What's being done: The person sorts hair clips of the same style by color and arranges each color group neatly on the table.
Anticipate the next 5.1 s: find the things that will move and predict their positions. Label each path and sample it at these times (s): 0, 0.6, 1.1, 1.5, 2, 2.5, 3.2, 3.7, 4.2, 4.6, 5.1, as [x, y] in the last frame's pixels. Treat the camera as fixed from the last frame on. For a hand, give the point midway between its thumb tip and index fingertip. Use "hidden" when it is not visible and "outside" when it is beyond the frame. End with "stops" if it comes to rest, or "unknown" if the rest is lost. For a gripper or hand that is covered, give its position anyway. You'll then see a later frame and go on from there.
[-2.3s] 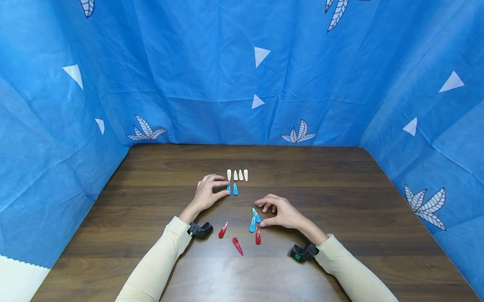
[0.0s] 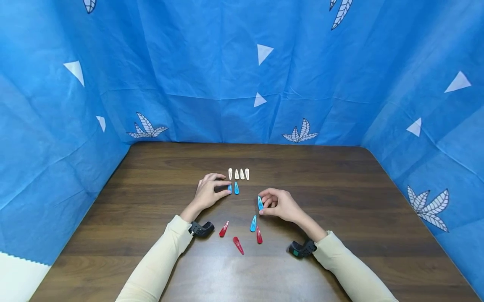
blue hair clip: [260, 203] [248, 182] [244, 184] [243, 186] stops
right hand: [258, 206] [247, 185] [243, 186] [242, 187] [241, 188] [241, 189] [241, 189] [240, 191] [245, 194] [251, 207] [254, 224]

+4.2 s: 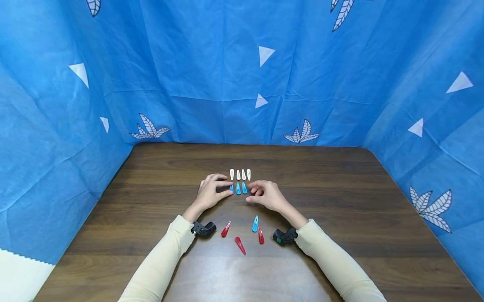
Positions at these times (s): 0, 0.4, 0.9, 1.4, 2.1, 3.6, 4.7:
blue hair clip: [255, 224] [255, 224] [255, 224] [255, 224] [255, 224] [252, 180] [250, 186]
right hand: [247, 195] [253, 207] [256, 224] [255, 228] [254, 229] [250, 182] [249, 188]

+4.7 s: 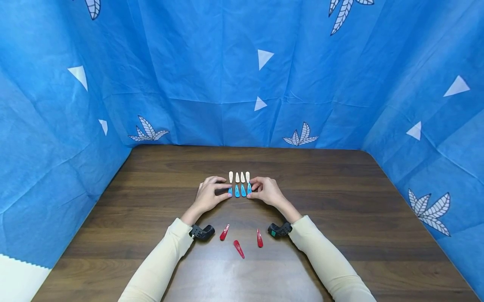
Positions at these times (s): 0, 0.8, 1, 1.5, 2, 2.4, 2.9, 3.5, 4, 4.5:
left hand: [230, 192] [230, 192] [230, 192] [230, 191] [230, 191] [228, 189] [224, 203] [225, 226] [227, 234] [227, 234]
right hand: [248, 190] [247, 191] [248, 191] [248, 191] [249, 191] [252, 194] [258, 212] [260, 234] [258, 240] [257, 242]

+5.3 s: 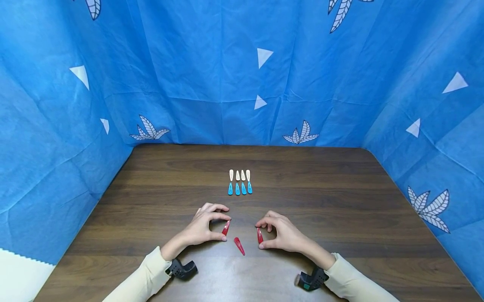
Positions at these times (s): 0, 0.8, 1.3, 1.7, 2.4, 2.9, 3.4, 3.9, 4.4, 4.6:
red hair clip: [226, 228] [228, 205] stops
red hair clip: [260, 237] [245, 208] [238, 202] stops
left hand: [229, 232] [229, 207] stops
right hand: [256, 239] [241, 210] [235, 204] [234, 205] [234, 207] [234, 207] [234, 207] [236, 212] [237, 240] [236, 247]

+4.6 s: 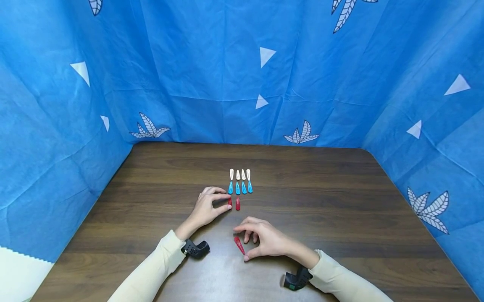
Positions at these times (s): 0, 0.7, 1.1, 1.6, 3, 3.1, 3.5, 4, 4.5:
red hair clip: [239, 245] [239, 245] [240, 246] [241, 247] [247, 197] [246, 196] [245, 199] [245, 202] hidden
right hand: [236, 247] [236, 252] [236, 253] [237, 253] [244, 199] [243, 199] [243, 201] [243, 205] unknown

